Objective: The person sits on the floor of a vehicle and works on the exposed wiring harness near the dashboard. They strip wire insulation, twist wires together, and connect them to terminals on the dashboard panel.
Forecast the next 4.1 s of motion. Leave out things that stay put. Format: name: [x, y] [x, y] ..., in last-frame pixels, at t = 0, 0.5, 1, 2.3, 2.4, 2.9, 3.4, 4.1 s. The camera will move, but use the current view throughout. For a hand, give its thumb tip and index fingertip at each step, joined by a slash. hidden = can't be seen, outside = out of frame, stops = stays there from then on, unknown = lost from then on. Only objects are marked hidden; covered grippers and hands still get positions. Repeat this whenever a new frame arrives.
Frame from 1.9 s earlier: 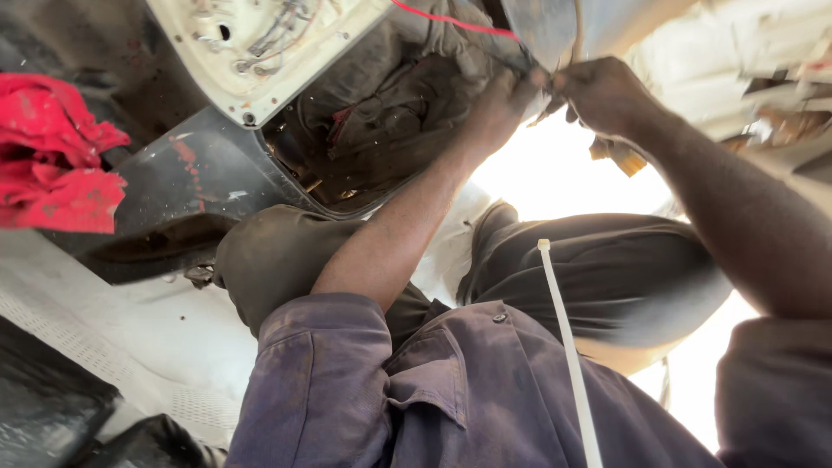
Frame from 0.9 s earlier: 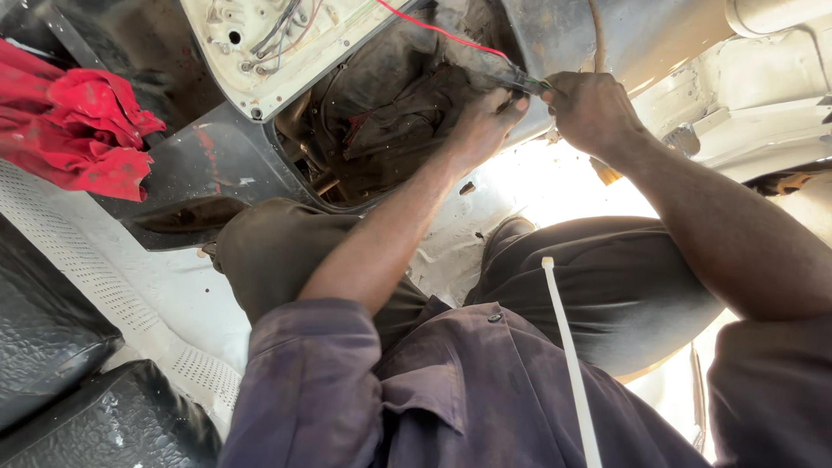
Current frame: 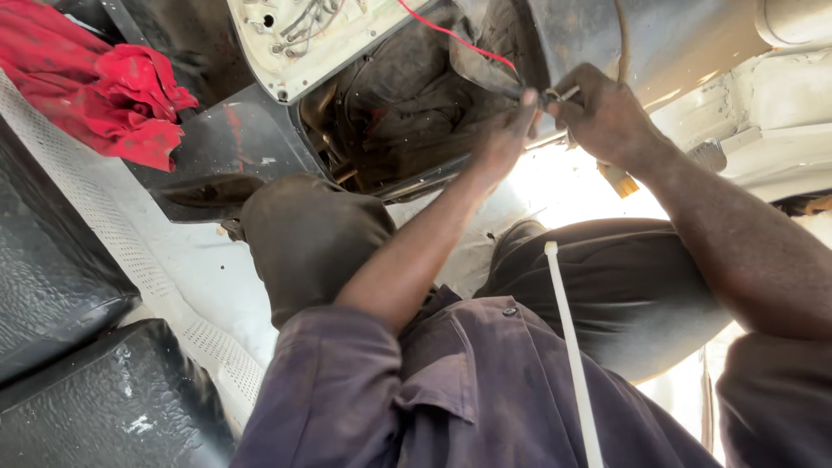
black electrical tape roll with orange core: [562, 95] [559, 74] [562, 104] [548, 97] [546, 104] [539, 70] [540, 89] [524, 93]
taped wiring harness with plastic connectors: [525, 94] [524, 92] [523, 106] [512, 101] [514, 101] [517, 97] [507, 101] [501, 112]
left hand: [527, 94]/[535, 131] [547, 76]/[535, 109] [538, 115]/[522, 154] [544, 91]/[530, 118] [540, 90]/[536, 118] [531, 99]/[538, 107] [526, 90]/[534, 118] [510, 138]/[502, 151]
right hand: [556, 103]/[567, 94] [550, 108]/[555, 108] [554, 113]/[558, 114] [547, 122]/[554, 119] [544, 128]/[556, 120] [556, 114]/[546, 108] [535, 109]/[548, 110] [522, 107]/[547, 79]

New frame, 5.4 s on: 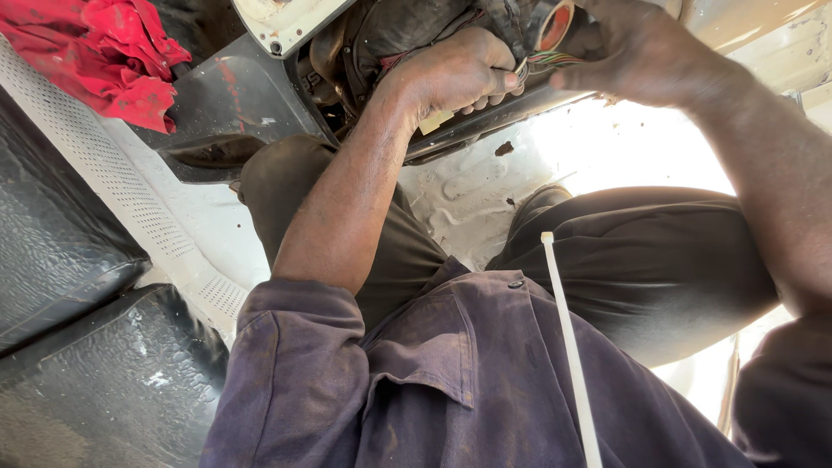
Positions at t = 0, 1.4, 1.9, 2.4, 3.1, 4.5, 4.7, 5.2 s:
black electrical tape roll with orange core: [551, 26] [537, 86] [542, 81] [536, 84] [545, 62] [543, 93] [543, 98] [544, 71]
taped wiring harness with plastic connectors: [523, 55] [524, 58] [525, 54] [519, 70] [522, 64] [523, 54] [515, 47] [501, 48]
left hand: [519, 79]/[505, 101] [526, 85]/[511, 79] [532, 86]/[511, 84] [523, 101]/[521, 95] [535, 87]/[522, 79] [523, 95]/[516, 76] [536, 106]/[526, 70] [537, 63]/[511, 69]
right hand: [553, 74]/[543, 18] [539, 86]/[541, 52] [537, 70]/[547, 67] [534, 100]/[538, 54] [537, 91]/[528, 37] [554, 70]/[548, 63] [549, 77]/[541, 71] [538, 119]/[537, 47]

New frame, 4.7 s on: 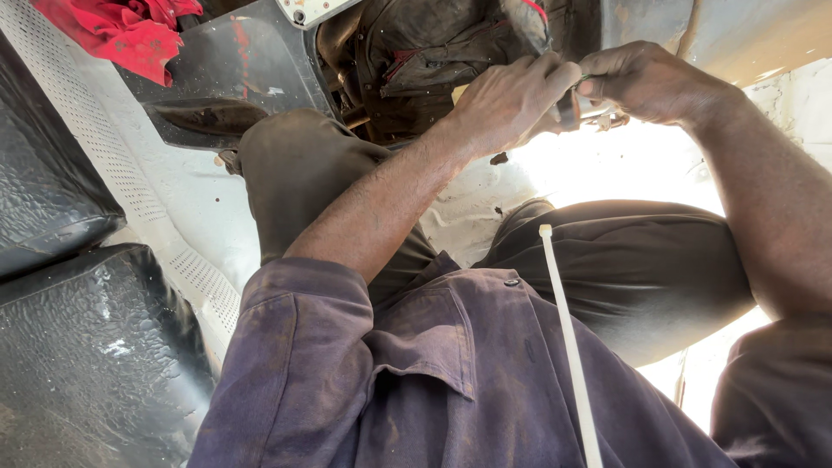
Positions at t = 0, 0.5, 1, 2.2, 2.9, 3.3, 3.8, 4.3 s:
black electrical tape roll with orange core: [568, 109] [573, 83] [579, 54] [583, 99] hidden hidden [571, 80] [662, 39]
taped wiring harness with plastic connectors: [549, 55] [536, 53] [555, 65] [610, 41] [595, 60] [585, 62] [595, 56] [618, 64]
left hand: [559, 116]/[556, 79] [570, 73]/[540, 76] [552, 68]/[559, 85] [606, 57]/[603, 81] [593, 71]/[581, 93] [576, 78]/[566, 96] [568, 80]/[574, 80] [665, 61]/[631, 72]
right hand: [577, 90]/[568, 84] [560, 129]/[569, 59] [570, 78]/[591, 27] [627, 63]/[611, 61] [604, 79]/[593, 82] [603, 60]/[589, 79] [621, 55]/[608, 76] [629, 67]/[614, 64]

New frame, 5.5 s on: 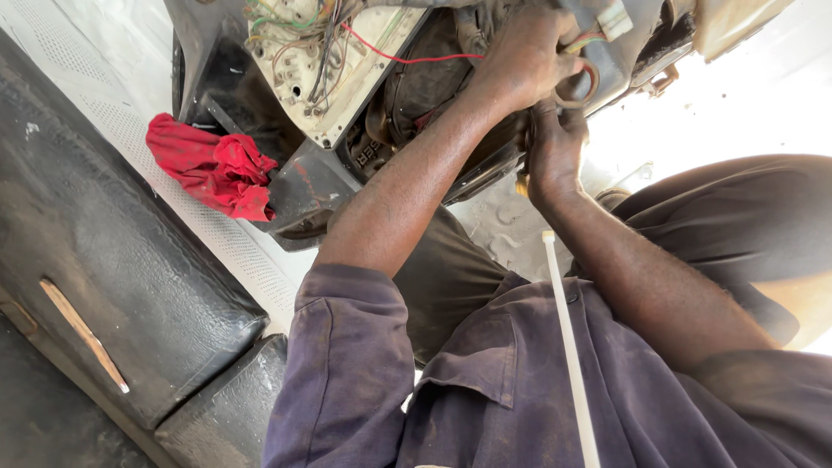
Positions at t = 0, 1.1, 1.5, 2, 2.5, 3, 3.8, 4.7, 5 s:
black electrical tape roll with orange core: [575, 83] hidden hidden [514, 90] [583, 97] hidden hidden [540, 55] [556, 57]
taped wiring harness with plastic connectors: [546, 81] [523, 107] [517, 107] [534, 92] [547, 97] [535, 103] [525, 82] [524, 83] [516, 78]
left hand: [578, 58]/[559, 53] [513, 117]/[518, 123] [515, 107]/[507, 125] [551, 98]/[521, 109] [611, 78]/[578, 73] [570, 64]/[555, 41] [526, 102]/[528, 118] [536, 73]/[547, 88] [536, 57]/[568, 79]
right hand: [539, 90]/[533, 101] [532, 104]/[519, 116] [524, 117]/[521, 112] [533, 109]/[533, 101] [552, 107]/[538, 121] [540, 88]/[530, 108] [543, 84]/[540, 106] [546, 71]/[552, 96] [540, 71]/[550, 98]

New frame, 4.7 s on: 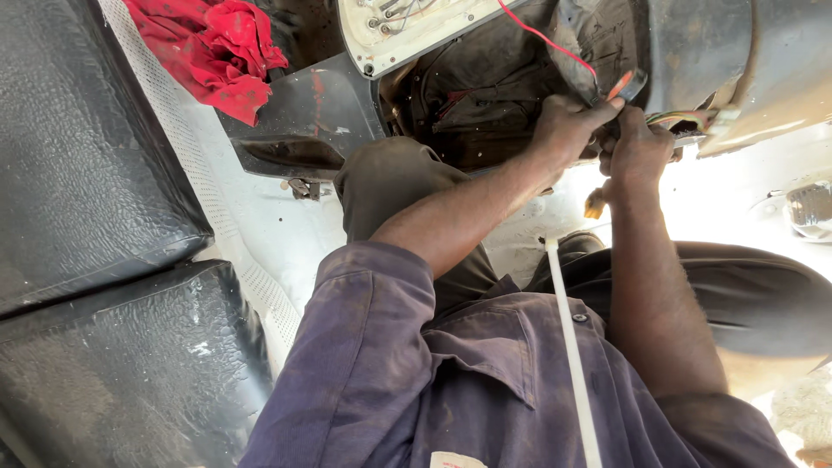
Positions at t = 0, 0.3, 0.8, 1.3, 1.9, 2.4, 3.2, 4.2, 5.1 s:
black electrical tape roll with orange core: [627, 87] [627, 99] [616, 111] [605, 122] hidden hidden [584, 149] hidden [415, 129]
taped wiring harness with plastic connectors: [601, 104] [602, 95] [603, 99] [615, 102] [615, 105] [631, 113] [598, 106] [584, 86] [662, 81]
cream instrument cluster panel with colored wires: [410, 18] [410, 18] [410, 18] [410, 18] [410, 18] [410, 18] [410, 18] [410, 18] [537, 34]
left hand: [620, 100]/[611, 120] [618, 88]/[621, 123] [624, 103]/[601, 138] [615, 95]/[602, 124] [635, 122]/[616, 142] [635, 145]/[606, 151] [607, 127]/[598, 142] outside [445, 103]/[444, 104]
right hand: [625, 103]/[618, 126] [625, 99]/[620, 126] [634, 90]/[631, 115] [632, 100]/[627, 125] [647, 92]/[641, 111] [653, 83]/[649, 101] [608, 103]/[610, 122] [593, 102]/[633, 76] [648, 90]/[641, 47]

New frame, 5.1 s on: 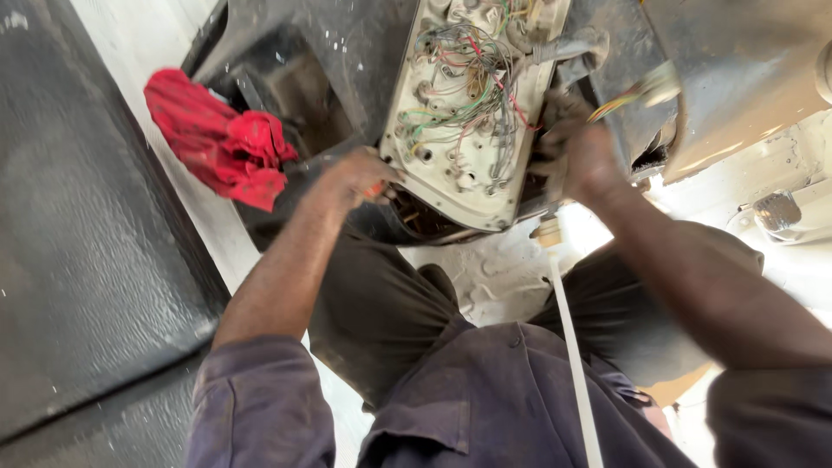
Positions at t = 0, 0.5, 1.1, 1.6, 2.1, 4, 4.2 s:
black electrical tape roll with orange core: [377, 190] [514, 256] hidden hidden hidden hidden hidden
taped wiring harness with plastic connectors: [567, 120] [584, 75] hidden hidden hidden hidden hidden
cream instrument cluster panel with colored wires: [471, 97] [503, 118] [504, 97] [524, 83] [524, 83] [489, 109] [489, 111]
left hand: [398, 165]/[400, 165] [523, 220]/[523, 232] [556, 169]/[568, 192] [566, 187]/[560, 194] [366, 45]/[342, 30] [443, 57]/[450, 65] [445, 65]/[452, 66]
right hand: [555, 129]/[545, 96] [577, 75]/[549, 71] [599, 44]/[601, 45] [623, 44]/[619, 45] [670, 34]/[663, 37] [586, 82]/[588, 89] [562, 87]/[562, 92]

